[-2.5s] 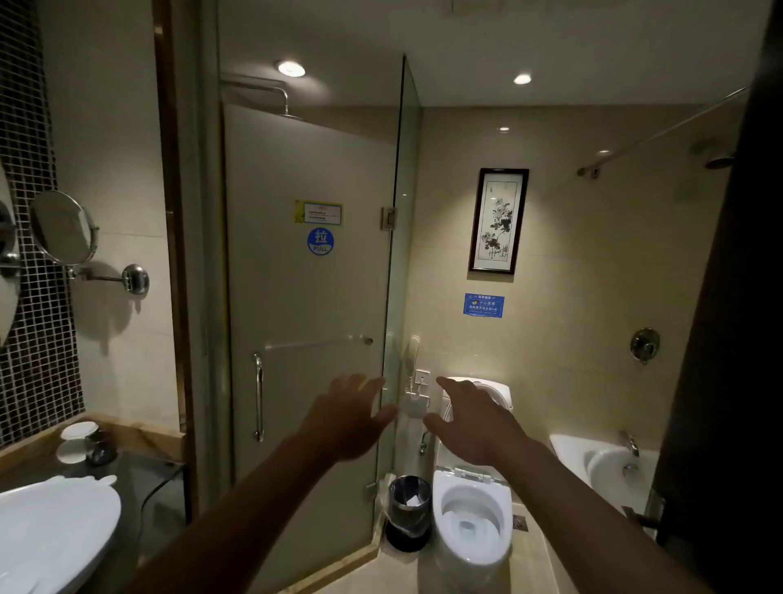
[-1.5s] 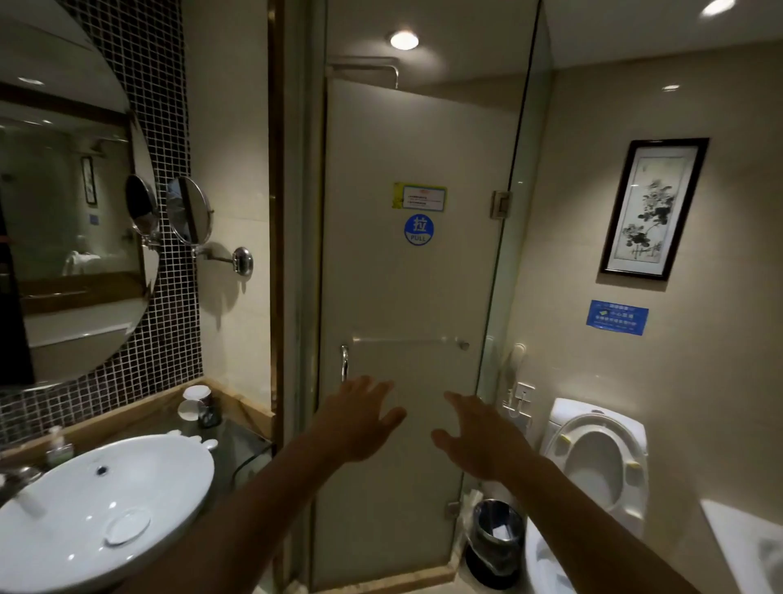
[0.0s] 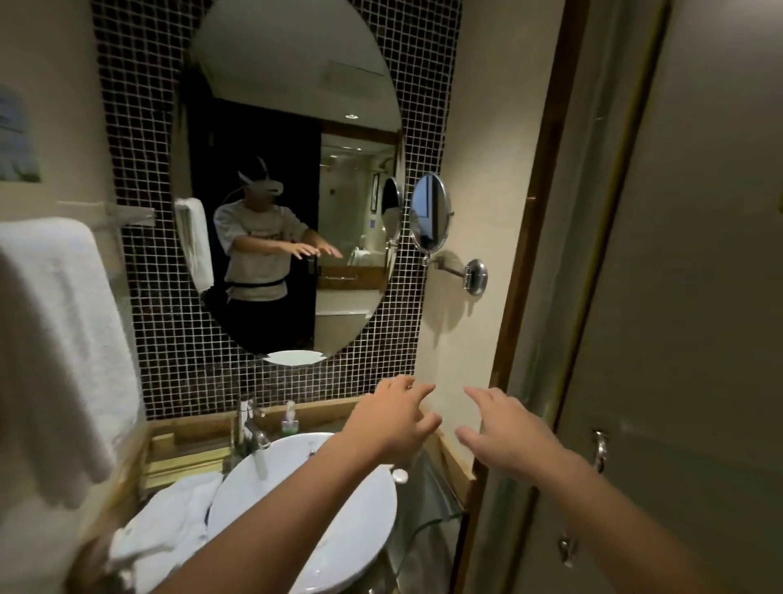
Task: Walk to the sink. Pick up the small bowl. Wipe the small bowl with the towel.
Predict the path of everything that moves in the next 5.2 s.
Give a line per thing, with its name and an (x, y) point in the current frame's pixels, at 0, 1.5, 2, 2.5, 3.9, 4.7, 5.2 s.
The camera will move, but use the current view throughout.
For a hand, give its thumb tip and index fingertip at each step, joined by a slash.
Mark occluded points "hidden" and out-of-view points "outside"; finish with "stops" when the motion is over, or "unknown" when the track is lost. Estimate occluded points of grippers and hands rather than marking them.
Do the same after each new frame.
small white shell-shaped bowl: (312, 526) (312, 526) (312, 526) (312, 526) (278, 414) (230, 472) (222, 473)
white hand towel: (165, 529) (165, 529) (165, 529) (165, 529) (165, 529) (175, 516) (169, 518)
left hand: (437, 410)/(433, 378) (309, 347)/(304, 340) (309, 368)/(306, 370) (298, 475)/(296, 478) (269, 416)/(267, 414) (187, 510)/(161, 496) (186, 473)/(175, 469)
right hand: (452, 421)/(462, 380) (328, 350)/(331, 334) (322, 376)/(323, 377) (316, 472)/(312, 474) (283, 413)/(287, 408) (231, 450)/(232, 450) (226, 449)/(230, 453)

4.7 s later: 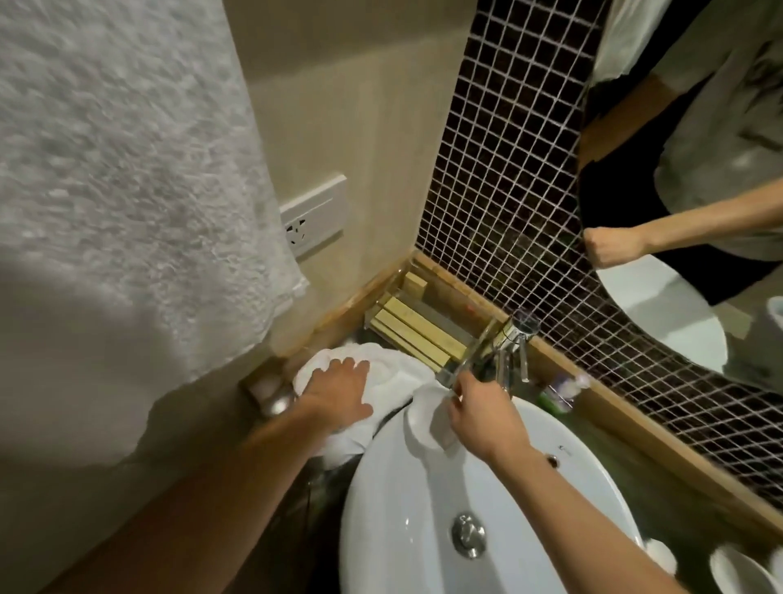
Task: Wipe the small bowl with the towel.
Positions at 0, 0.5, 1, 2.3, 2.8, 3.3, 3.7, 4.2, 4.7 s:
small white shell-shaped bowl: (429, 416) (422, 404) (449, 408) (465, 428) (461, 429) (462, 432) (461, 436) (462, 435) hidden
white hand towel: (367, 386) (350, 395) (351, 397) (360, 407) (358, 408) (359, 409) (359, 409) (363, 412) (376, 424)
left hand: (371, 402)/(366, 357) (390, 368)/(386, 350) (440, 394)/(450, 377) (448, 431)/(464, 422) (447, 411)/(454, 401) (458, 410)/(460, 403) (443, 427)/(451, 400) (430, 424)/(439, 417) (463, 442)/(454, 417)
right hand: (450, 391)/(454, 388) (448, 381)/(450, 387) (467, 396)/(457, 403) (483, 417)/(471, 420) (470, 415)/(465, 420) (477, 414)/(467, 423) (475, 423)/(466, 431) (484, 431)/(474, 436) (479, 431)/(468, 436)

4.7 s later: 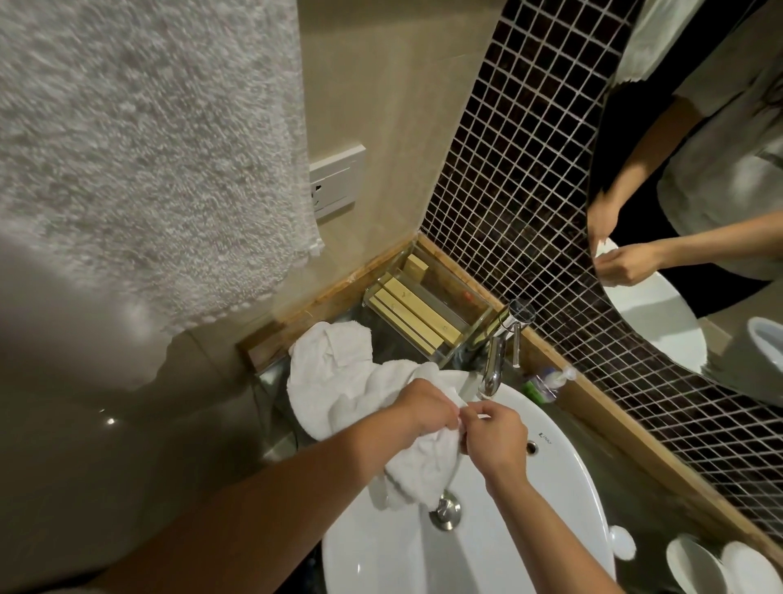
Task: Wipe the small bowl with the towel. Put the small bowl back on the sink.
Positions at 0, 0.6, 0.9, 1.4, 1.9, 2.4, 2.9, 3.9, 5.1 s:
small white shell-shaped bowl: hidden hidden hidden (434, 403) (433, 398) (412, 386) (431, 385) (637, 516) (627, 481)
white hand towel: (367, 398) (366, 398) (363, 396) (356, 397) (357, 391) (340, 355) (345, 332) stops
left hand: (451, 420)/(444, 396) (456, 410)/(464, 401) (441, 401)/(449, 385) (403, 399)/(401, 369) (361, 364)/(384, 353) (342, 393)/(366, 355) (418, 356)/(417, 353) (598, 465)/(621, 482) (609, 464)/(601, 468)
right hand: (467, 411)/(456, 415) (472, 409)/(460, 409) (466, 416)/(453, 414) (462, 406)/(452, 404) (466, 398)/(457, 396) (446, 388)/(436, 385) (460, 389)/(450, 383) (670, 563)/(658, 553) (636, 509)/(630, 503)

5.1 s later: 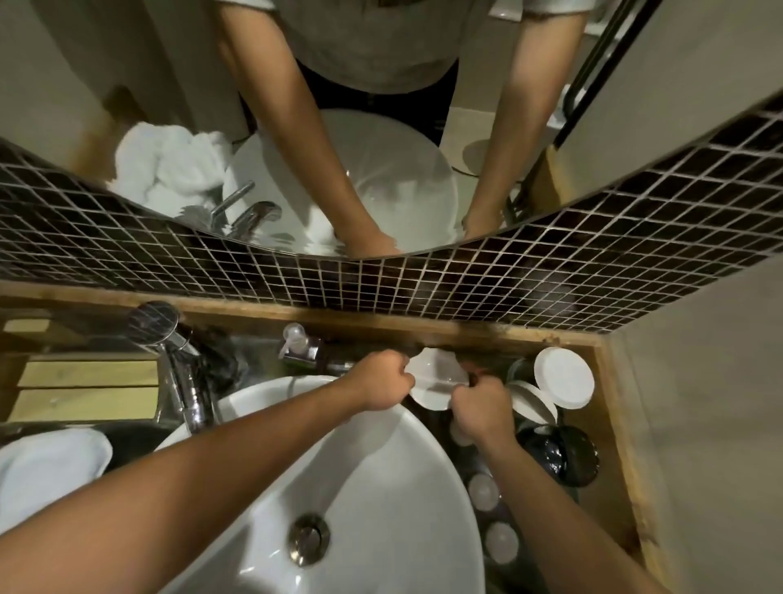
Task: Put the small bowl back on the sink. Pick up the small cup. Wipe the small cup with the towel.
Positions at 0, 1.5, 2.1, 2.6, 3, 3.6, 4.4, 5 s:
small round white cup: (461, 432) (460, 428) (458, 423) (470, 421) (466, 427) (454, 440) (413, 401) (424, 378)
small round white cup: (483, 491) (483, 491) (483, 491) (483, 491) (483, 491) (482, 495) (470, 427) (445, 380)
left hand: (410, 375)/(406, 385) (398, 400)/(405, 383) (404, 416)/(413, 395) (461, 431)/(467, 412) (466, 443)/(463, 415) (454, 462)/(455, 425) (413, 422)/(413, 391) (423, 385)/(424, 357)
right hand: (459, 391)/(456, 383) (460, 439)/(469, 417) (455, 435)/(465, 413) (472, 434)/(481, 426) (469, 450)/(484, 437) (491, 524)/(485, 482) (466, 431)/(470, 408) (447, 386)/(447, 380)

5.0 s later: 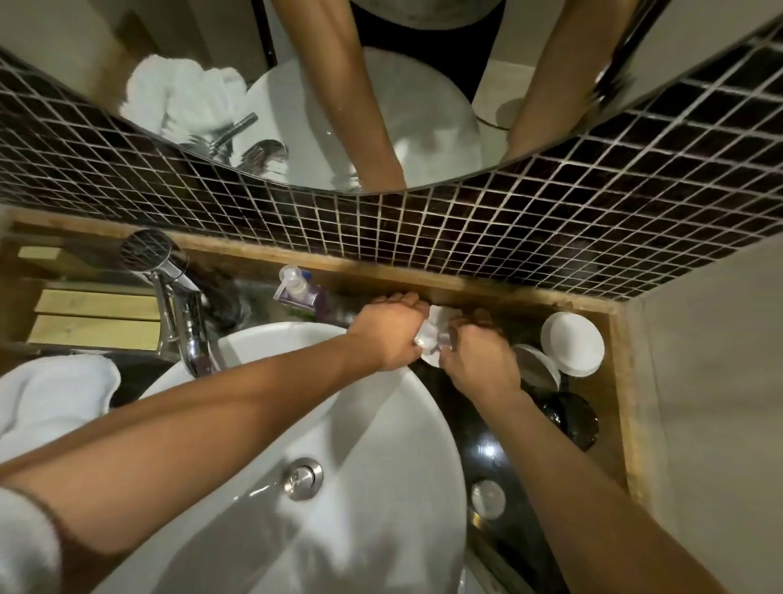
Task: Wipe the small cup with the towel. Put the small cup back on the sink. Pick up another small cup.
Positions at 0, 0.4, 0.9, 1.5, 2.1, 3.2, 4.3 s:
small round white cup: (488, 498) (488, 498) (488, 498) (488, 498) hidden (450, 341) (451, 337)
left hand: (423, 341)/(427, 314) (426, 341)/(432, 315) (427, 343)/(436, 332) (443, 391)/(444, 365) (447, 471)/(453, 444) (423, 340)/(423, 319) (435, 348)/(439, 318)
right hand: (448, 344)/(449, 338) (443, 346)/(447, 329) (457, 347)/(458, 331) (465, 405)/(469, 379) (478, 512)/(481, 474) (448, 351)/(453, 320) (462, 345)/(460, 318)

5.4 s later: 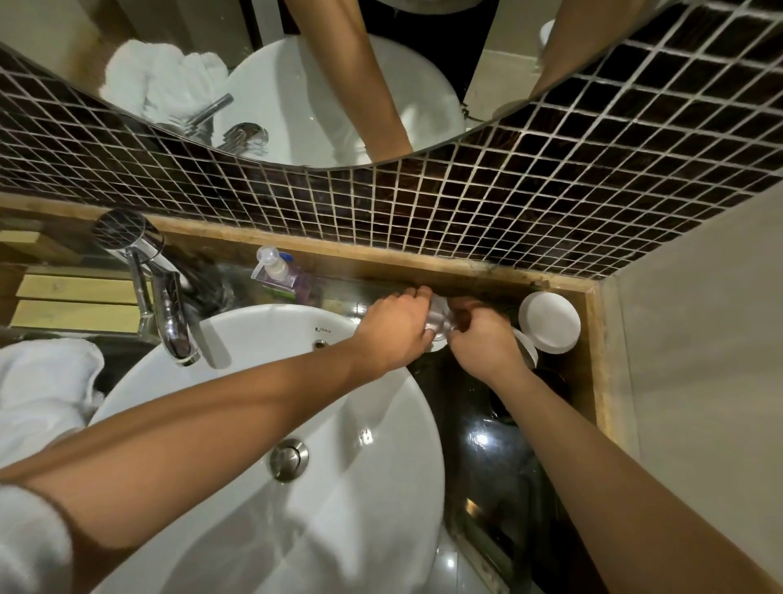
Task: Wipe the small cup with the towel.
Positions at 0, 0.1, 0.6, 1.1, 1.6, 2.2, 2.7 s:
left hand: (434, 325)/(430, 290) (433, 328)/(428, 296) (422, 324)/(417, 291) (416, 320)/(411, 286) (418, 321)/(411, 291) (411, 331)/(411, 311) (410, 331)/(412, 324)
right hand: (450, 327)/(447, 300) (452, 329)/(449, 301) (449, 328)/(448, 295) (441, 332)/(447, 294) (433, 334)/(443, 297) (447, 338)/(454, 309) (449, 327)/(456, 300)

